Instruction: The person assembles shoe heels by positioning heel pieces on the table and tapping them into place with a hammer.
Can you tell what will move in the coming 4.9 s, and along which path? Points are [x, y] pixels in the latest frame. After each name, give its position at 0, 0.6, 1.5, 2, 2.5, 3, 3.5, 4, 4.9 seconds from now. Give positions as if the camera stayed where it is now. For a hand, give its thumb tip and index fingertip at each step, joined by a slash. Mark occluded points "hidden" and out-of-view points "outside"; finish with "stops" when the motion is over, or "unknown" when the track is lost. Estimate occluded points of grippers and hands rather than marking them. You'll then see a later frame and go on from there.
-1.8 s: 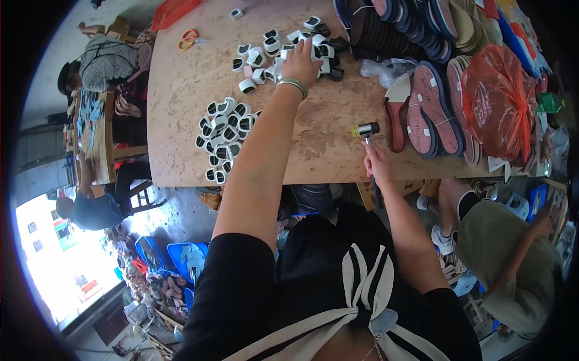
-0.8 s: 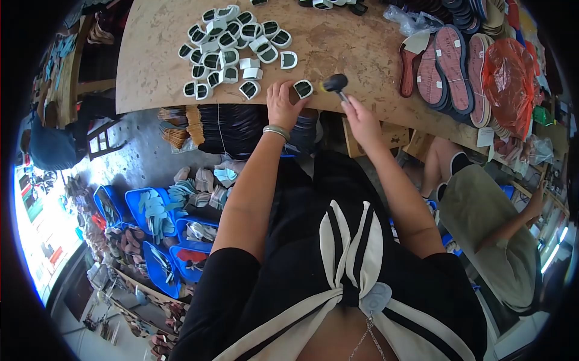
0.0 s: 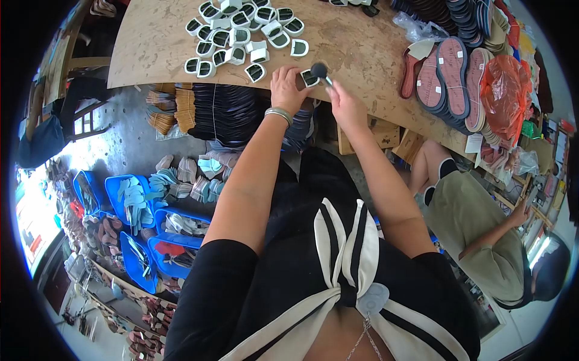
hammer with black and yellow head: [329, 83] [354, 86] [380, 84] [337, 90] [344, 90] [355, 94] [383, 69] [386, 71] [354, 82]
white heel piece with dark inside: [309, 78] [315, 79] [326, 78] [325, 77] [325, 78] [326, 78] [283, 33] hidden hidden
white heel piece with dark inside: hidden hidden hidden hidden hidden hidden hidden outside [318, 78]
left hand: [310, 88]/[300, 70] [322, 92]/[301, 80] [327, 89]/[323, 71] [326, 89]/[320, 72] [327, 89]/[321, 73] [327, 88]/[323, 72] [285, 45]/[272, 24] outside [316, 90]/[309, 71]
right hand: [328, 89]/[332, 82] [351, 89]/[345, 87] [376, 88]/[369, 87] [338, 93]/[338, 90] [345, 93]/[349, 87] [353, 98]/[352, 94] [382, 71]/[372, 69] [384, 70]/[375, 68] [355, 85]/[346, 83]

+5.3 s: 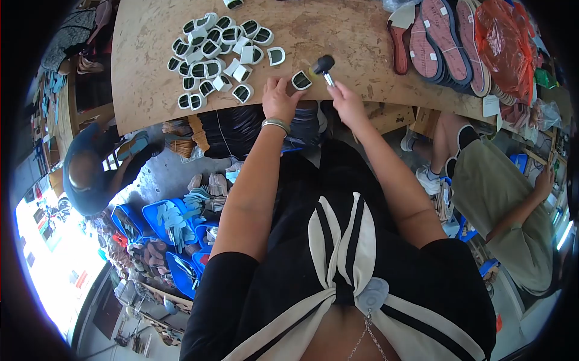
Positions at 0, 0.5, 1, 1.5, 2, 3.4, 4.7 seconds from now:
hammer with black and yellow head: [329, 80] [325, 86] [327, 89] [318, 74] [320, 72] [314, 83] [328, 68]
right hand: [330, 87]/[328, 89] [321, 93]/[323, 95] [327, 95]/[327, 93] [318, 80]/[324, 84] [320, 79]/[326, 82] [313, 90]/[320, 92] [325, 74]/[322, 81]

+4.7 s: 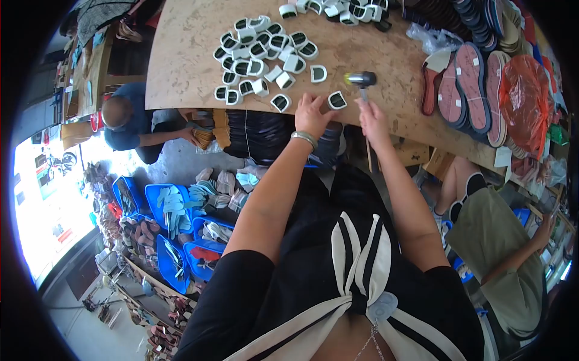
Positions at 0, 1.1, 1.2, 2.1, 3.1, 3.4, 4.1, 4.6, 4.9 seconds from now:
hammer with black and yellow head: [364, 96] [399, 87] [398, 86] [370, 109] [357, 116] [360, 120] [340, 117] [394, 80] [396, 80]
white heel piece with dark inside: hidden outside [345, 14] [332, 104] [332, 103] [332, 103] [332, 102] [278, 55] hidden
left hand: [333, 113]/[326, 99] [334, 1]/outside [351, 22]/[341, 6] [333, 113]/[327, 95] unknown
right hand: [360, 101]/[355, 107] [396, 88]/[387, 90] [396, 88]/[387, 89] [365, 115]/[359, 116] [351, 120]/[355, 125] [351, 123]/[356, 128] [339, 118]/[346, 122] [392, 82]/[384, 89] [394, 80]/[386, 88]

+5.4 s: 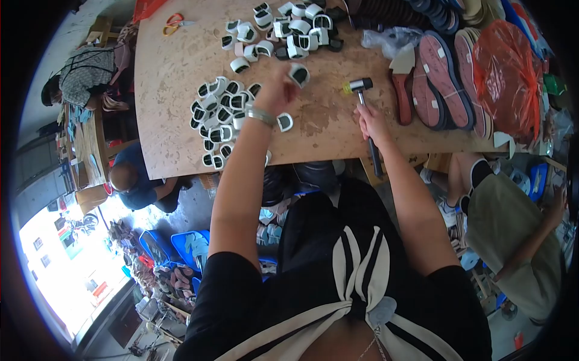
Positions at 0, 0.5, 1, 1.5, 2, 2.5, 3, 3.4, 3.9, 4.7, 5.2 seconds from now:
hammer with black and yellow head: [363, 102] [362, 103] [325, 129] [328, 144] [330, 142] [326, 124] [317, 139] [314, 135] [323, 138] [325, 152] [346, 116]
white heel piece with dark inside: [299, 75] [310, 142] [308, 145] [308, 146] [309, 146] [307, 140] stops
left hand: [286, 64]/[295, 75] [318, 146]/[297, 134] [317, 150]/[305, 137] [317, 150]/[306, 136] [316, 150]/[308, 136] [317, 145]/[298, 139] stops
right hand: [360, 104]/[355, 114] [359, 105]/[353, 113] [326, 141]/[332, 140] [328, 149]/[333, 144] [333, 151]/[338, 145] [328, 136]/[330, 132] [320, 143]/[322, 138] [318, 140]/[319, 134] [324, 148]/[327, 135] [325, 162]/[326, 149] [345, 124]/[342, 118]

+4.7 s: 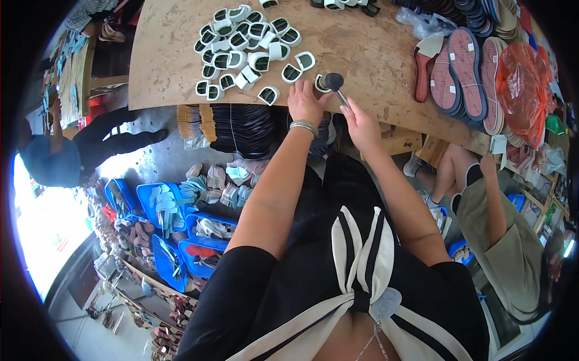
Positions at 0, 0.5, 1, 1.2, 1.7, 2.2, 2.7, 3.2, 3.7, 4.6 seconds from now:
hammer with black and yellow head: [343, 98] [369, 72] [391, 64] [392, 64] [393, 64] [371, 82] [359, 102] [383, 68] stops
white heel piece with dark inside: hidden outside outside outside [318, 47] [327, 88] [327, 87] [269, 50] hidden hidden
white heel piece with dark inside: hidden [316, 19] [316, 19] [316, 19] [316, 19] [316, 19] [316, 19] [316, 19] [330, 23] [331, 89]
left hand: [328, 95]/[314, 84] [332, 91]/[316, 82] [281, 8]/outside outside [328, 54]/[318, 39] [331, 101]/[321, 76] [329, 97]/[322, 78] [284, 67]/[271, 44] [338, 30]/[337, 15] [334, 82]/[329, 77]
right hand: [341, 108]/[344, 96] [367, 79]/[363, 74] [390, 68]/[383, 63] [391, 68]/[384, 63] [392, 69]/[385, 63] [370, 89]/[365, 84] [355, 111]/[360, 100] [383, 72]/[374, 69] stops

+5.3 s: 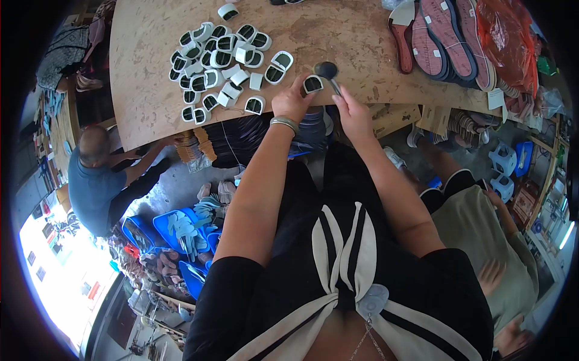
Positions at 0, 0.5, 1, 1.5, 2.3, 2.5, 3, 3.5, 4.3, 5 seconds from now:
hammer with black and yellow head: [336, 87] [338, 110] [352, 104] [350, 84] [337, 100] [345, 79] [361, 46] [362, 46] [360, 59] [350, 101]
white heel piece with dark inside: [312, 84] [313, 83] [312, 84] [316, 84] [317, 84] [304, 81] [205, 29] hidden hidden hidden
white heel piece with dark inside: [228, 12] [228, 12] [228, 12] [228, 12] [228, 12] [228, 12] [228, 12] [270, 10] [311, 90] [307, 91]
left hand: [315, 94]/[307, 77] [319, 93]/[306, 77] [317, 100]/[308, 74] [325, 97]/[308, 87] [320, 96]/[305, 87] [312, 90]/[295, 80] [215, 28]/[192, 18] [267, 5]/[270, 7] [317, 101]/[306, 79] [314, 103]/[304, 83]
right hand: [336, 97]/[338, 85] [338, 115]/[341, 105] [350, 114]/[345, 111] [346, 98]/[349, 89] [337, 110]/[340, 98] [342, 88]/[339, 80] [355, 48]/[349, 49] [357, 47]/[351, 52] [358, 65]/[350, 64] [345, 112]/[348, 102]

